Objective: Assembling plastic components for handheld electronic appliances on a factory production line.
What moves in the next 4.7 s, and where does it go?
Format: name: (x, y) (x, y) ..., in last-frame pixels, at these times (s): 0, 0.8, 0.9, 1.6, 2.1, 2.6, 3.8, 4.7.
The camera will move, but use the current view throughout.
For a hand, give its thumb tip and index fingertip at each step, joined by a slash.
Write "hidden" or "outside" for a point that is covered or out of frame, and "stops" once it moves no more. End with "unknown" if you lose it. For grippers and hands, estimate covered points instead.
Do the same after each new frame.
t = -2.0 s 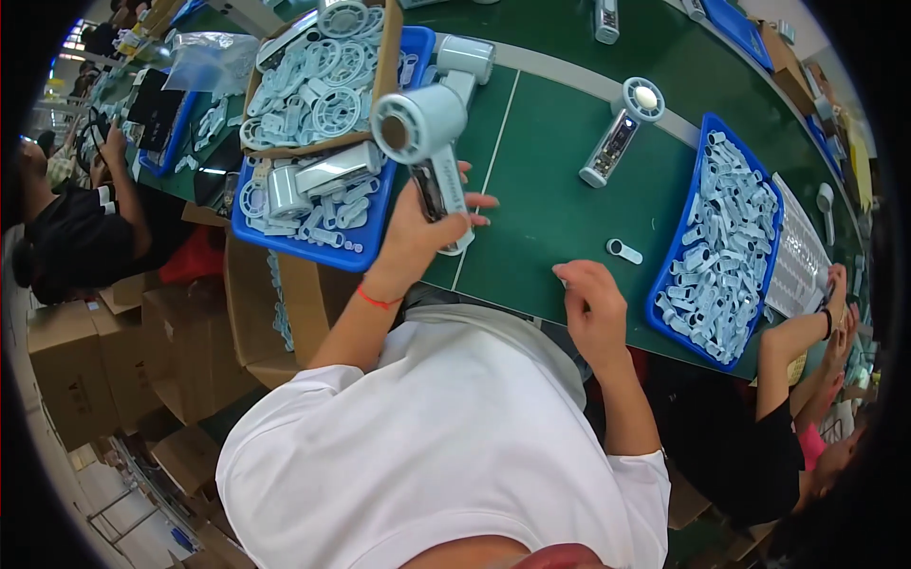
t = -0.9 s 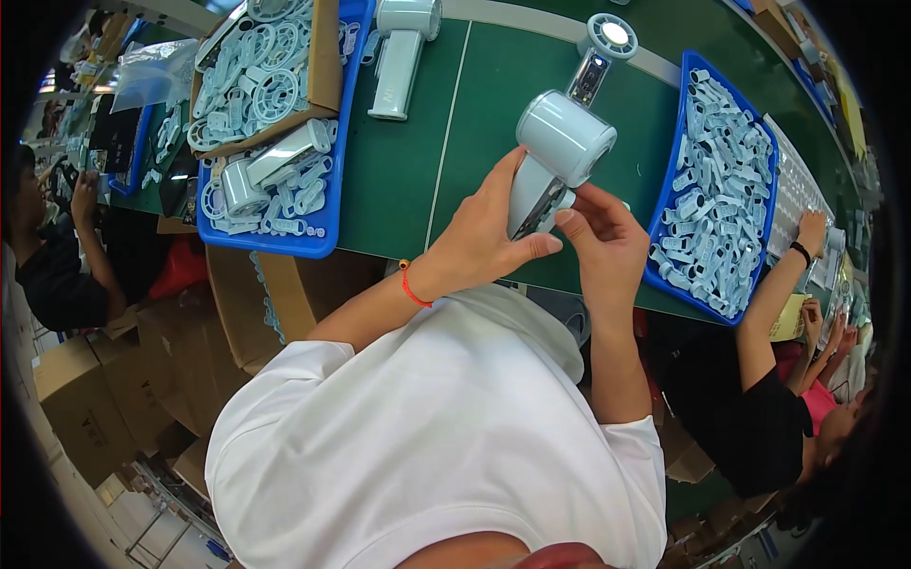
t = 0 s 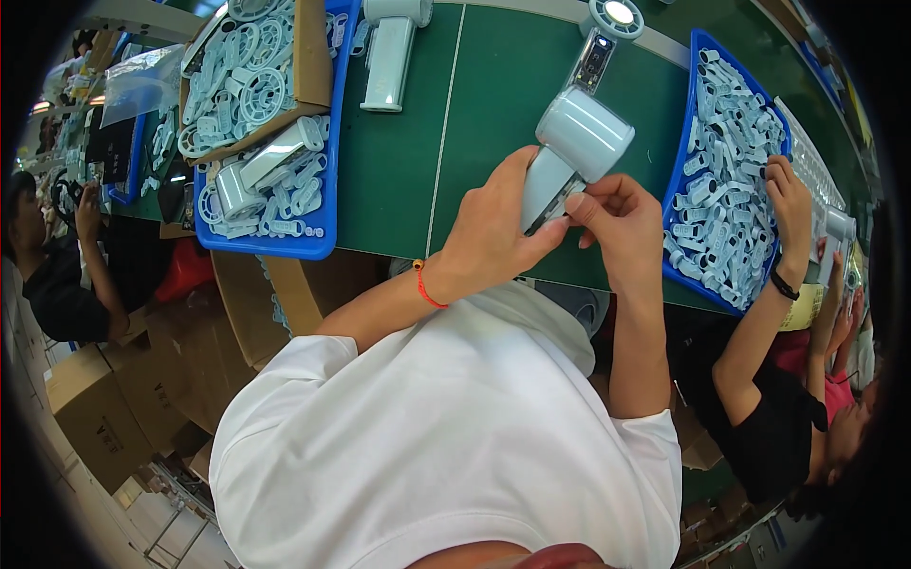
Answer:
pale blue handheld fan: (569, 161) (573, 165) (565, 159) (560, 154) (564, 153) (573, 164) (568, 167) (513, 175)
left hand: (561, 226)/(533, 151) (557, 228)/(540, 172) (557, 224)/(535, 162) (546, 222)/(520, 144) (554, 239)/(527, 143) (544, 232)/(534, 146) (550, 245)/(537, 167) (512, 269)/(536, 250)
right hand: (568, 193)/(580, 190) (603, 180)/(563, 162) (575, 189)/(561, 174) (633, 201)/(632, 206) (569, 205)/(572, 207) (572, 207)/(575, 210) (597, 190)/(544, 153) (529, 203)/(531, 141)

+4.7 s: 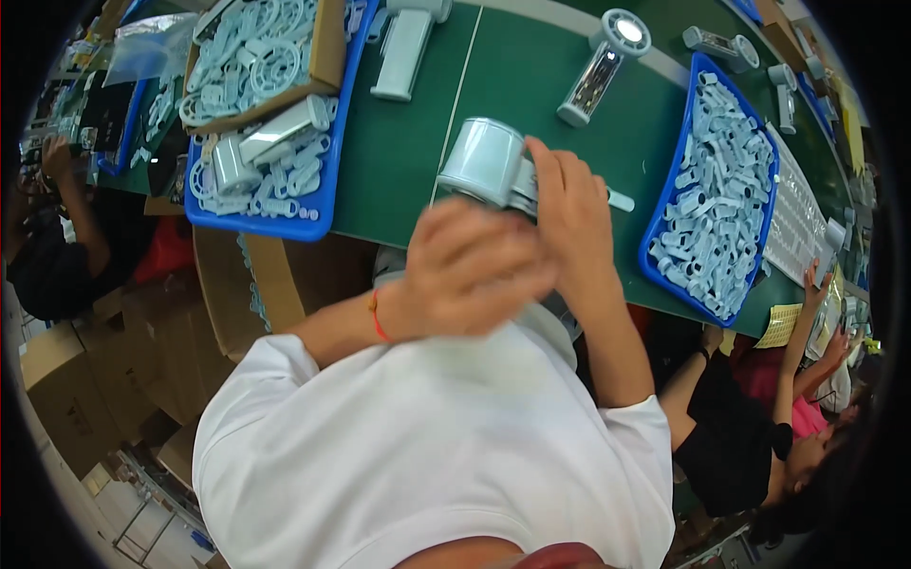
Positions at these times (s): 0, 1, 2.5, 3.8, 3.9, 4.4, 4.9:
pale blue handheld fan: (512, 174) (523, 179) (525, 179) (551, 137) (522, 90) outside outside
small pale blue cover plate: hidden hidden hidden (536, 175) (504, 130) outside outside
left hand: (509, 262)/(537, 242) (515, 215)/(536, 173) (517, 197)/(539, 165) (569, 198)/(554, 154) (540, 147)/(520, 108) outside (692, 13)/outside
right hand: (525, 203)/(534, 142) (543, 218)/(557, 176) (540, 217)/(557, 173) (543, 231)/(571, 172) (558, 229)/(573, 182) (664, 208)/(683, 171) (679, 197)/(680, 174)

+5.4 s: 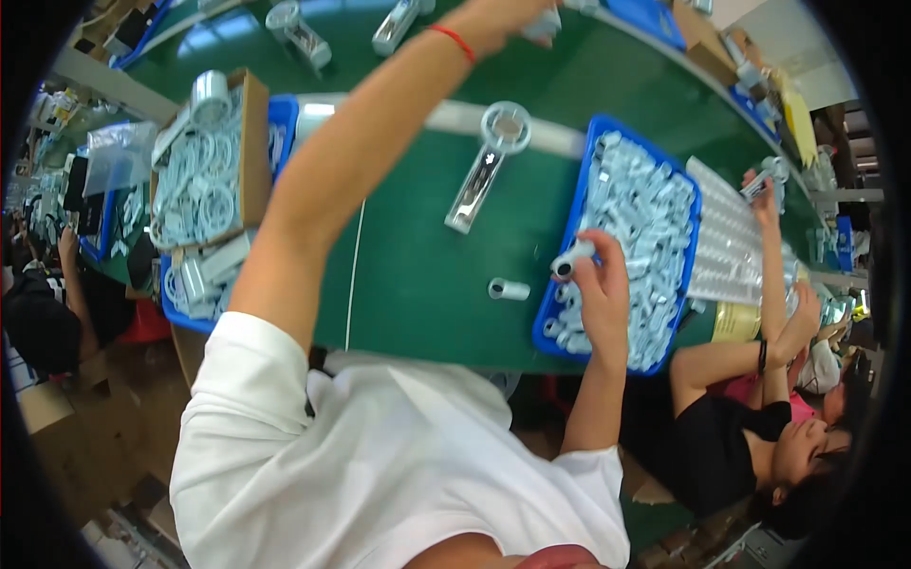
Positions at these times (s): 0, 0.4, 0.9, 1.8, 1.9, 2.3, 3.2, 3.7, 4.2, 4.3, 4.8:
pale blue handheld fan: (541, 21) (325, 228) (389, 252) (447, 256) (448, 256) (455, 269) (472, 313) (431, 301) (426, 281) stops
small pale blue cover plate: (572, 260) (453, 310) (450, 308) (447, 292) (448, 292) (442, 306) hidden hidden hidden hidden hidden
left hand: outside (356, 270)/(353, 216) (403, 307)/(395, 247) (445, 315)/(416, 247) (444, 314)/(418, 250) (448, 324)/(444, 267) (396, 297)/(393, 283) (430, 327)/(426, 304) (423, 295)/(425, 274) stops
right hand: (571, 256)/(570, 233) (461, 314)/(450, 297) (457, 322)/(452, 304) (447, 293)/(462, 280) (448, 289)/(463, 280) (453, 296)/(451, 255) (422, 305)/(440, 290) (451, 310)/(435, 256) (453, 307)/(449, 271) stops

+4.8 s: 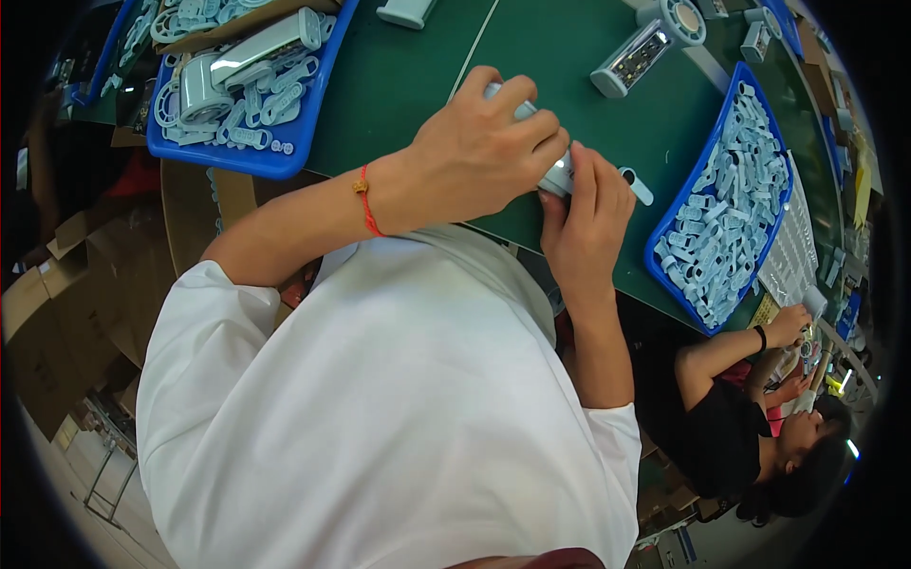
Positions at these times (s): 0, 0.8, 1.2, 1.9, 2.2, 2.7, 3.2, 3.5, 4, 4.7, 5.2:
pale blue handheld fan: (535, 139) hidden (809, 117) stops
pale blue handheld fan: outside outside (726, 20) outside (340, 60) (557, 107) (573, 125) (569, 128) (582, 144) (584, 144) (593, 145)
small pale blue cover plate: hidden hidden (691, 195) (580, 191) (566, 205) (574, 165) (570, 169) (565, 170) (581, 187) (578, 177) (583, 183)
left hand: (530, 161)/(546, 134) outside (736, 10)/outside unknown
right hand: (550, 185)/(575, 143) (690, 213)/(693, 189) (689, 210)/(694, 198) (579, 205)/(593, 181) (572, 218)/(574, 189) (576, 174)/(586, 140) (573, 168)/(582, 158) (566, 163)/(580, 166) (593, 185)/(590, 124) (610, 174)/(589, 130) (608, 182)/(595, 126)

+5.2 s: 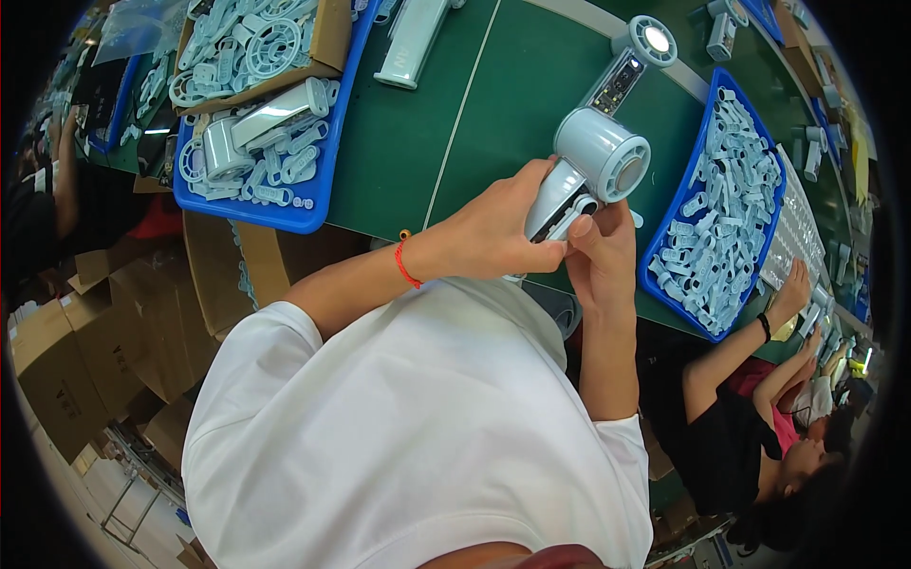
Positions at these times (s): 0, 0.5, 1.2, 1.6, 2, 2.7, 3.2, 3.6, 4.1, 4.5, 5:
pale blue handheld fan: (584, 175) (614, 204) (493, 193) (519, 196) (512, 195) (516, 197) (576, 170) (634, 153) outside (710, 0) (710, 0)
small pale blue cover plate: (572, 216) hidden hidden hidden hidden hidden (583, 193) (587, 178) (663, 48) outside outside
small pale blue cover plate: hidden hidden hidden hidden hidden hidden hidden hidden hidden (686, 208) (701, 197)
left hand: (558, 248)/(561, 175) (542, 221)/(545, 136) (524, 237)/(544, 205) (528, 224)/(540, 185) (517, 199)/(530, 180) (515, 208)/(536, 178) (559, 221)/(553, 154) (608, 202)/(590, 133) outside outside outside
right hand: (588, 215)/(581, 159) (541, 210)/(574, 157) (537, 216)/(546, 153) (546, 230)/(556, 185) (537, 227)/(557, 184) (548, 226)/(558, 182) (585, 230)/(566, 188) (606, 235)/(623, 192) (664, 225)/(672, 206) (688, 217)/(689, 209) (694, 196)/(698, 180)

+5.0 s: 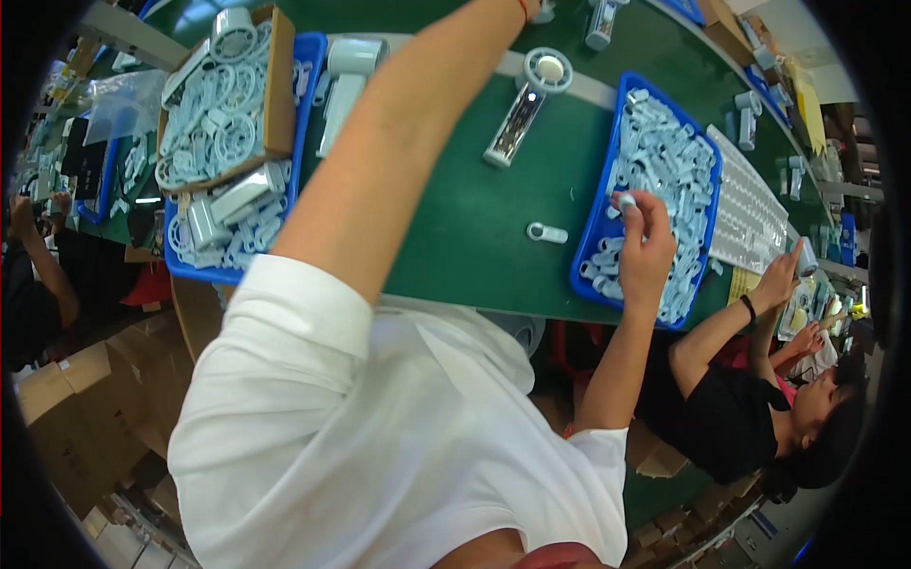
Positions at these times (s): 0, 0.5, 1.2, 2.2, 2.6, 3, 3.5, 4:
pale blue handheld fan: (541, 11) (437, 140) (497, 196) (504, 211) (563, 263) (512, 202) (450, 240) (450, 242)
small pale blue cover plate: (623, 203) (505, 252) (494, 237) (491, 245) hidden hidden hidden hidden
left hand: outside (474, 214)/(438, 146) (495, 266)/(468, 183) (497, 262)/(488, 212) (456, 244)/(441, 206) (457, 305)/(453, 306) (456, 264)/(461, 219) (466, 264)/(462, 215)
right hand: (616, 204)/(619, 189) (507, 253)/(503, 218) (495, 241)/(506, 221) (508, 230)/(501, 192) (494, 239)/(525, 201) (460, 228)/(473, 193) (486, 270)/(480, 219) (485, 267)/(484, 220)

